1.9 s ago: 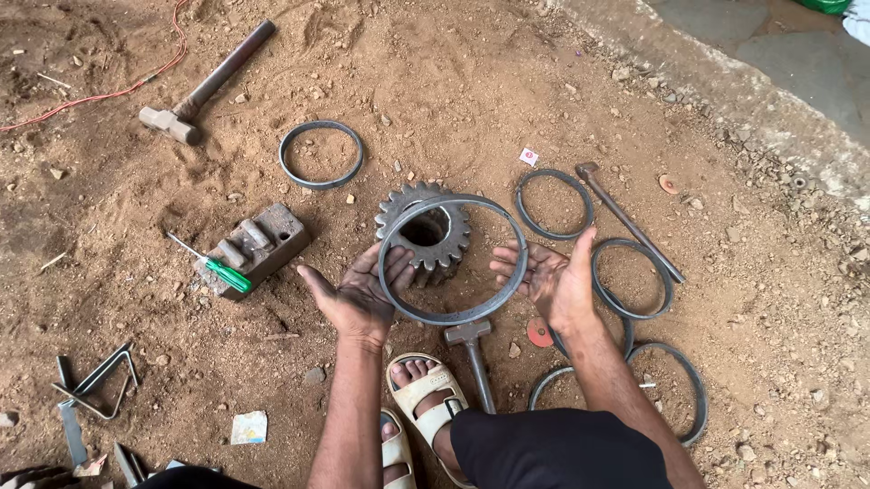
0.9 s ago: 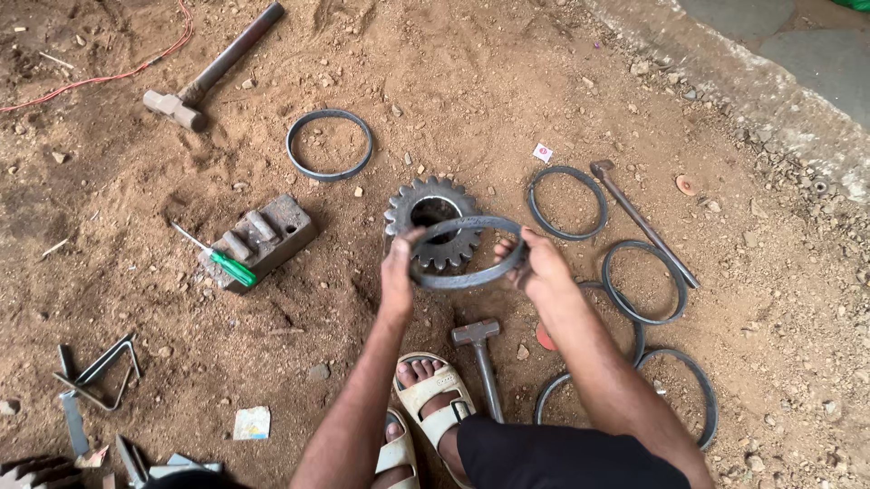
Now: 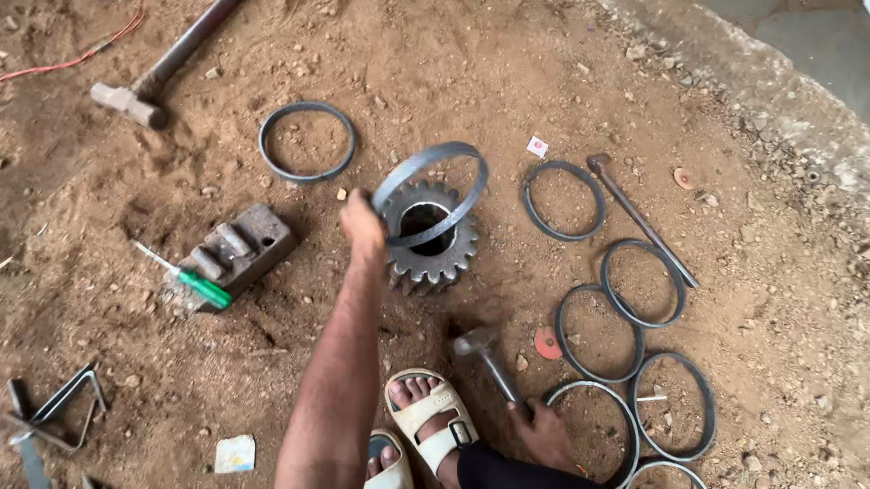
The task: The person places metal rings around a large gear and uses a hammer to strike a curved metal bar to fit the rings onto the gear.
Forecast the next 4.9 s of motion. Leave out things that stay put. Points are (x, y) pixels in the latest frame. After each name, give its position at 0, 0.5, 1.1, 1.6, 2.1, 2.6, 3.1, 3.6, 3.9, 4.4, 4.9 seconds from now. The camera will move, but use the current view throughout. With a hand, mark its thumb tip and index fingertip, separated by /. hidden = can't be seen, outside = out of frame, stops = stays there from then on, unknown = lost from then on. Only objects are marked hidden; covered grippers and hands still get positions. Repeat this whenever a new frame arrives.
gray metal ring: (430, 194) (441, 204) (433, 198) (403, 245) (382, 292) (378, 310) (377, 306) (379, 306) (381, 301) (437, 263) (432, 258)
small metal-handled hammer: (498, 372) (481, 263) (474, 252) (499, 356) (482, 373) (519, 339) (465, 277) (456, 284) (489, 303) stops
left hand: (360, 195)/(378, 210) (371, 198)/(373, 205) (369, 195)/(373, 208) (340, 227)/(343, 240) (310, 278)/(322, 295) (320, 283)/(330, 310) (315, 284)/(312, 309) (319, 283)/(325, 310) (334, 263)/(337, 273) (439, 238)/(409, 230) (409, 225)/(393, 213)
right hand: (513, 411)/(524, 416) (502, 294)/(484, 306) (493, 278)/(480, 300) (512, 381)/(503, 406) (498, 395)/(492, 424) (528, 384)/(520, 397) (492, 312)/(498, 326) (487, 319)/(499, 327) (502, 339)/(517, 349) (500, 331)/(507, 349) (497, 329)/(502, 351)

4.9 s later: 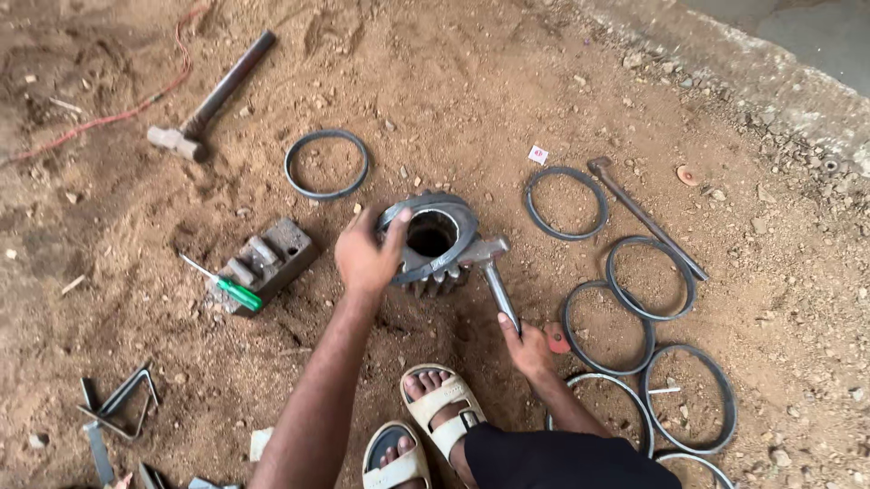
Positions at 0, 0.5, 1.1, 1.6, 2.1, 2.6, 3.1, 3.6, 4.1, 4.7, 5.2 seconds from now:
gray metal ring: (426, 239) (423, 222) (424, 222) (429, 223) (374, 247) (368, 264) (368, 265) (405, 231) (408, 228) (410, 217) (375, 242)
small metal-handled hammer: (495, 285) (496, 301) (475, 299) (520, 293) (514, 336) (509, 357) (504, 371) (486, 297) (479, 295) (478, 287) (529, 367)
left hand: (402, 210)/(390, 202) (389, 174)/(389, 193) (380, 178)/(385, 196) (383, 176)/(387, 195) (308, 230)/(319, 245) (303, 267)/(316, 274) (299, 264)/(317, 274) (349, 196)/(363, 218) (355, 190)/(365, 211) (359, 178)/(361, 203) (308, 234)/(324, 241)
right hand: (503, 315)/(510, 336) (492, 344)/(501, 353) (486, 336)/(492, 332) (502, 322)/(502, 322) (509, 378)/(521, 388) (510, 400)/(519, 407) (509, 417)/(518, 422) (502, 338)/(508, 339) (499, 333)/(506, 329) (501, 323)/(506, 322) (528, 414)/(533, 412)

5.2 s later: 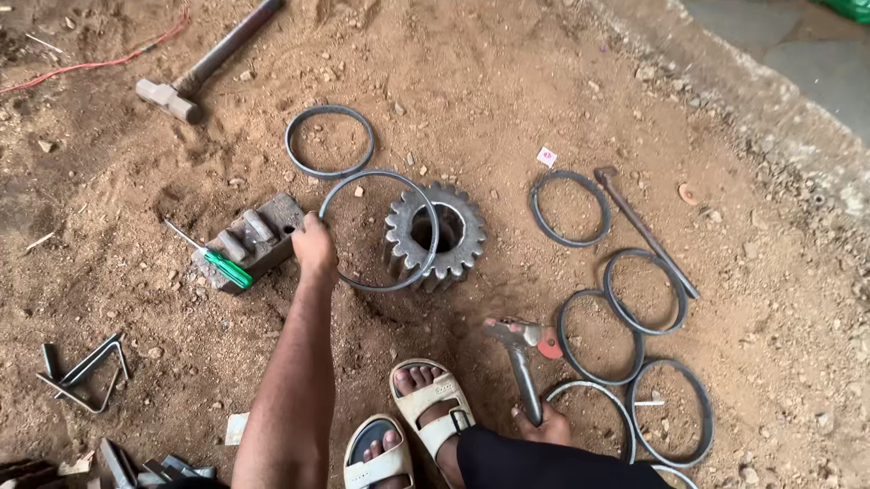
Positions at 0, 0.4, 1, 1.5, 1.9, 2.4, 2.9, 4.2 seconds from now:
gray metal ring: (378, 231) (373, 239) (373, 241) (379, 247) (379, 256) (374, 259) (396, 271) (481, 230)
small metal-handled hammer: (522, 368) (512, 373) (510, 372) (502, 377) (501, 381) (498, 379) (507, 380) (517, 373)
left hand: (309, 216)/(325, 225) (306, 230)/(321, 240) (334, 248)/(305, 235) (322, 257)/(335, 261) (311, 262)/(330, 272) (315, 270)/(324, 275) (355, 293)/(369, 303) (422, 205)/(431, 219)
right hand: (518, 415)/(522, 414) (510, 420)/(516, 419) (507, 419)/(515, 415) (505, 418)/(514, 415) (507, 412)/(516, 410) (509, 410)/(519, 408) (504, 405)/(516, 404) (497, 372)/(518, 362)

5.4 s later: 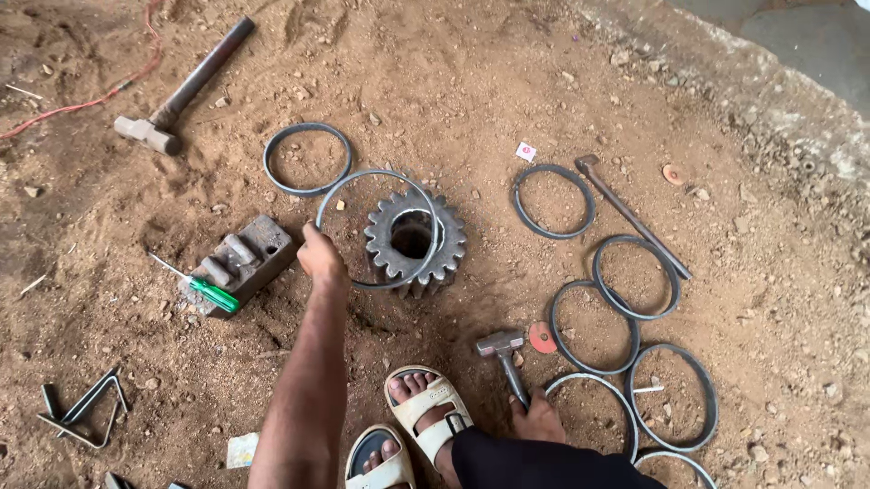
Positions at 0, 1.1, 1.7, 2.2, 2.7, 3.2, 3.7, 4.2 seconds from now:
gray metal ring: (378, 228) (423, 224) (453, 253) (452, 253) (424, 237) (453, 207) (487, 188) (493, 159)
small metal-handled hammer: (510, 372) (507, 368) (456, 320) (486, 332) (492, 386) (497, 371) (497, 336) (497, 336)
left hand: (310, 226)/(329, 236) (368, 208)/(382, 230) (412, 245)/(413, 260) (407, 245)/(408, 258) (430, 253)/(424, 245) (420, 182)/(397, 134) (435, 200)/(417, 194) (336, 216)/(336, 207)
right hand: (518, 401)/(532, 397) (517, 414)/(523, 425) (464, 335)/(464, 349) (494, 353)/(491, 355) (503, 406)/(509, 430) (507, 420)/(514, 441) (529, 269)/(564, 246) (515, 157)/(520, 148)

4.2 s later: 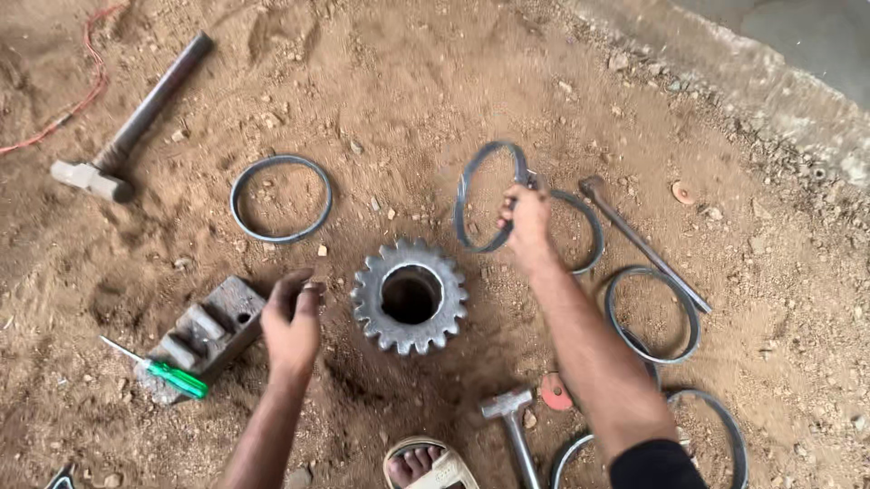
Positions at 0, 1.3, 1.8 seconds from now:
gray metal ring: (491, 197) (419, 263) (416, 260)
left hand: (312, 282)/(313, 268) (350, 252)/(352, 264) (295, 248)/(359, 238)
right hand: (515, 190)/(520, 180) (491, 213)/(476, 246) (531, 205)/(466, 215)

